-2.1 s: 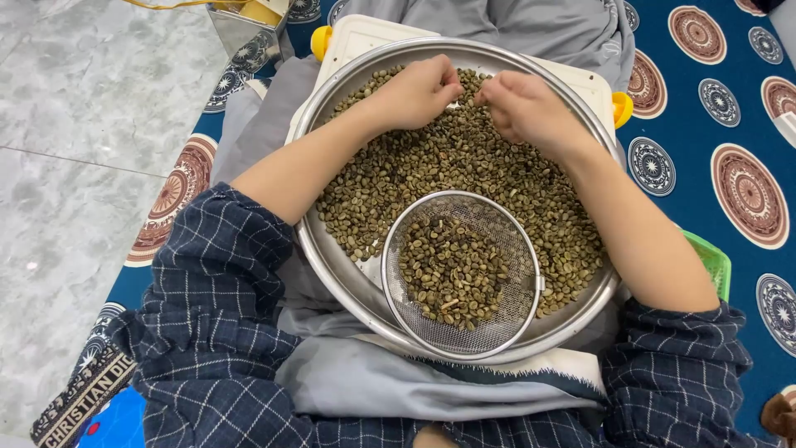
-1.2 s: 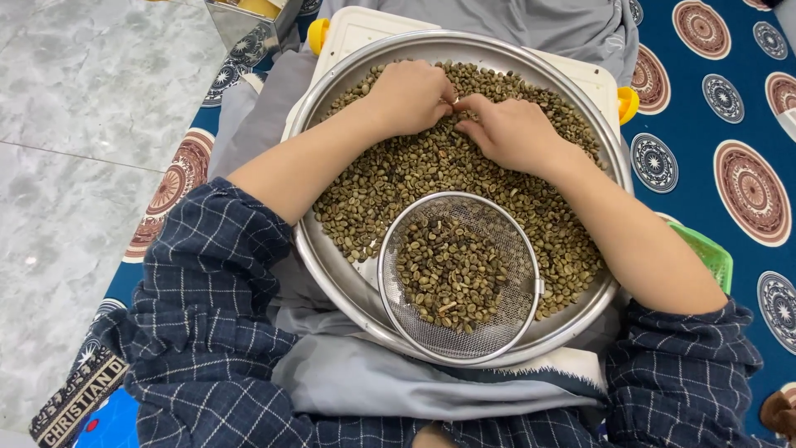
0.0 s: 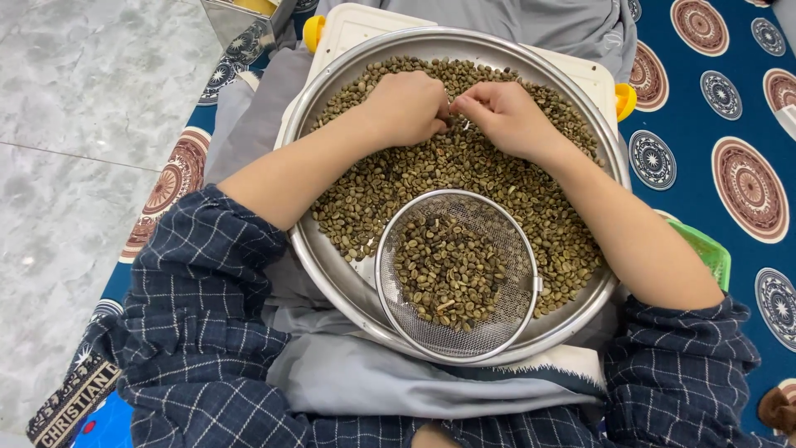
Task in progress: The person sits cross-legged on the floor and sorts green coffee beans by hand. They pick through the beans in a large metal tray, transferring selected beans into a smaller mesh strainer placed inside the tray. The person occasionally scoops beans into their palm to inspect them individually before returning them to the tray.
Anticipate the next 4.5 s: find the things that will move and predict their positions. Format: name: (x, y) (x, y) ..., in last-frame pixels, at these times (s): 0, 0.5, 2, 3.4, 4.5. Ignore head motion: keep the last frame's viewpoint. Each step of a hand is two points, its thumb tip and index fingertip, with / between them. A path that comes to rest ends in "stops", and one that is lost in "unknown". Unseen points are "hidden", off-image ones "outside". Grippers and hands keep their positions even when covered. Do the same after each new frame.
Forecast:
left hand: (440, 123)/(435, 120) (444, 61)/(443, 83) (440, 73)/(435, 90) (437, 110)/(436, 111) (449, 110)/(448, 114)
right hand: (461, 105)/(457, 113) (458, 130)/(450, 121) (471, 128)/(468, 124) (471, 130)/(462, 110) (544, 62)/(534, 59)

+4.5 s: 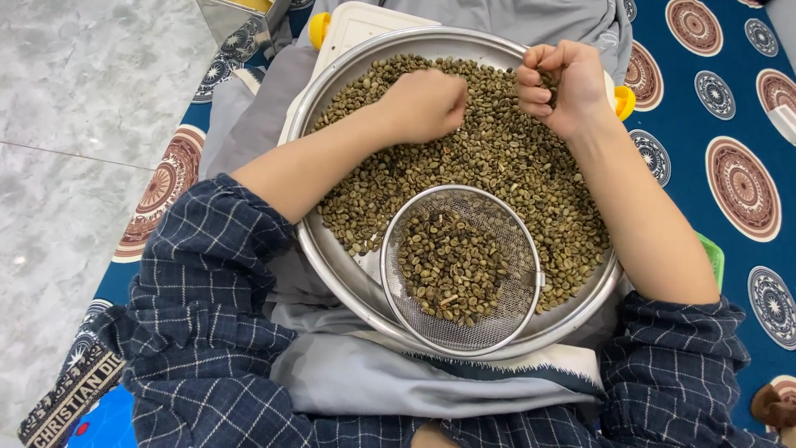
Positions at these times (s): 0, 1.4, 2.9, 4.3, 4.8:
left hand: (449, 108)/(449, 112) (444, 111)/(429, 98) (438, 109)/(438, 108) (441, 113)/(443, 115) (449, 78)/(442, 92)
right hand: (545, 62)/(536, 59) (495, 65)/(488, 82) (457, 116)/(467, 114) (472, 86)/(476, 115) (469, 109)/(477, 103)

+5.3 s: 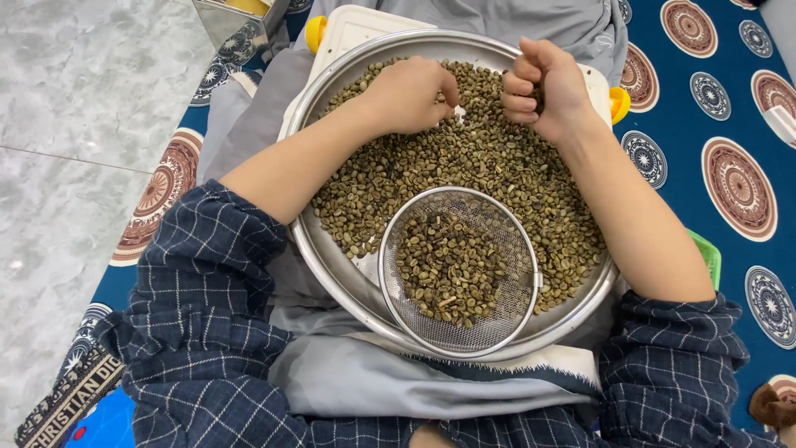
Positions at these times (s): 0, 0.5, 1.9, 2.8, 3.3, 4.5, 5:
handful of green coffee beans: (539, 95) hidden hidden hidden (521, 101) hidden hidden
left hand: (441, 110)/(447, 107) (444, 111)/(436, 117) (438, 118)/(440, 112) (448, 103)/(441, 106) (429, 73)/(432, 83) (445, 57)/(441, 75) (442, 99)/(443, 97)
right hand: (526, 40)/(543, 75) (481, 105)/(471, 100) (472, 118)/(474, 105) (470, 105)/(470, 109) (514, 79)/(504, 88) (487, 82)/(478, 91) (474, 73)/(473, 110)

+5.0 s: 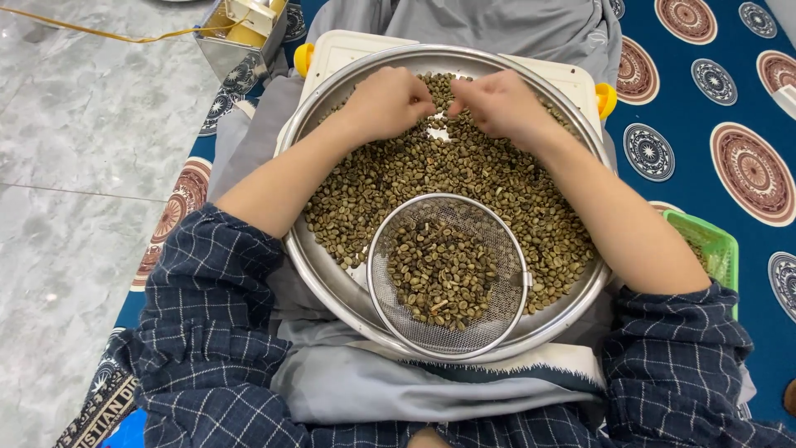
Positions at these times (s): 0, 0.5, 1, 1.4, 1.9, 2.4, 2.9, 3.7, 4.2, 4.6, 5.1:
handful of green coffee beans: hidden hidden hidden hidden (508, 113) (486, 215) hidden hidden hidden hidden hidden
handful of green coffee beans: hidden hidden hidden hidden (418, 114) (437, 228) hidden hidden hidden hidden hidden
left hand: (426, 109)/(427, 107) (418, 118)/(420, 121) (419, 122)/(416, 120) (423, 115)/(418, 115) (432, 93)/(428, 105) (426, 208)/(455, 194) (416, 187)/(449, 135) (411, 157)/(402, 104) (414, 115)/(409, 68) (456, 87)/(455, 57) (465, 101)/(471, 86)
right hand: (452, 83)/(455, 117) (448, 114)/(451, 106) (438, 128)/(445, 112) (442, 117)/(452, 108) (488, 84)/(491, 102) (504, 204)/(466, 193) (540, 193)/(463, 172) (448, 140)/(464, 90) (538, 71)/(530, 69) (501, 81)/(497, 78) (517, 53)/(509, 55)

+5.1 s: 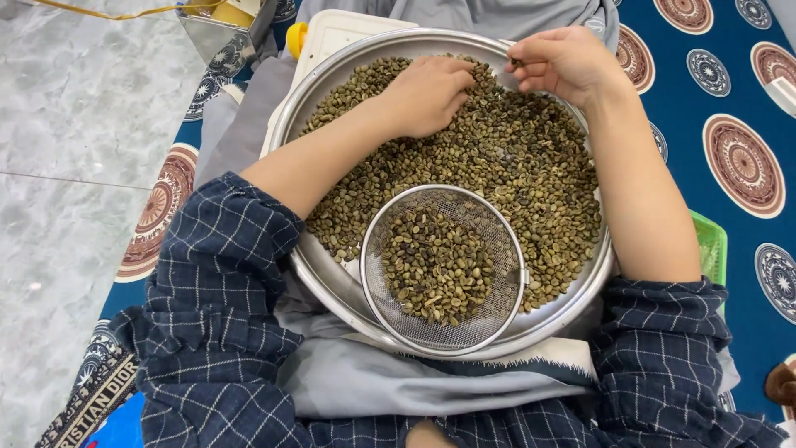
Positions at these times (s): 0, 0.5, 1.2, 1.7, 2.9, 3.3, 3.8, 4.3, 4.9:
left hand: (463, 98)/(469, 82) (467, 110)/(480, 103) (451, 98)/(451, 96) (449, 94)/(439, 78) (415, 108)/(415, 106) (422, 89)/(418, 89) (425, 59)/(417, 79) (426, 77)/(410, 90) (417, 82)/(414, 81)
right hand: (518, 51)/(509, 52) (500, 70)/(505, 80) (504, 63)/(502, 75) (496, 77)/(496, 80) (446, 114)/(437, 101) (462, 95)/(463, 97) (481, 72)/(484, 81) (435, 113)/(446, 105) (495, 60)/(479, 62)

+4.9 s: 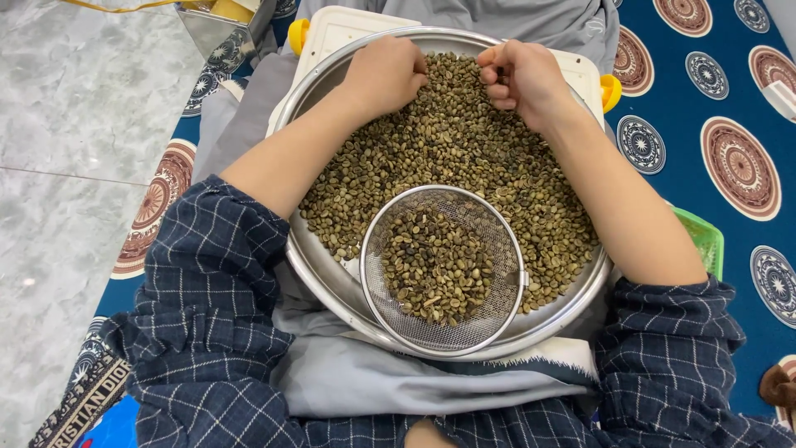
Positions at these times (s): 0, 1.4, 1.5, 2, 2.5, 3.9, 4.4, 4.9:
left hand: (420, 79)/(417, 78) (417, 78)/(411, 80) (428, 70)/(424, 63) (429, 65)/(431, 68) (417, 85)/(435, 92) (425, 97)/(420, 98) (421, 51)/(426, 61) (423, 110)/(433, 103)
right hand: (499, 57)/(483, 59) (467, 74)/(460, 70) (457, 90)/(451, 71) (466, 75)/(469, 80) (464, 85)/(459, 84) (459, 111)/(451, 109) (472, 79)/(468, 78) (457, 126)/(453, 117)

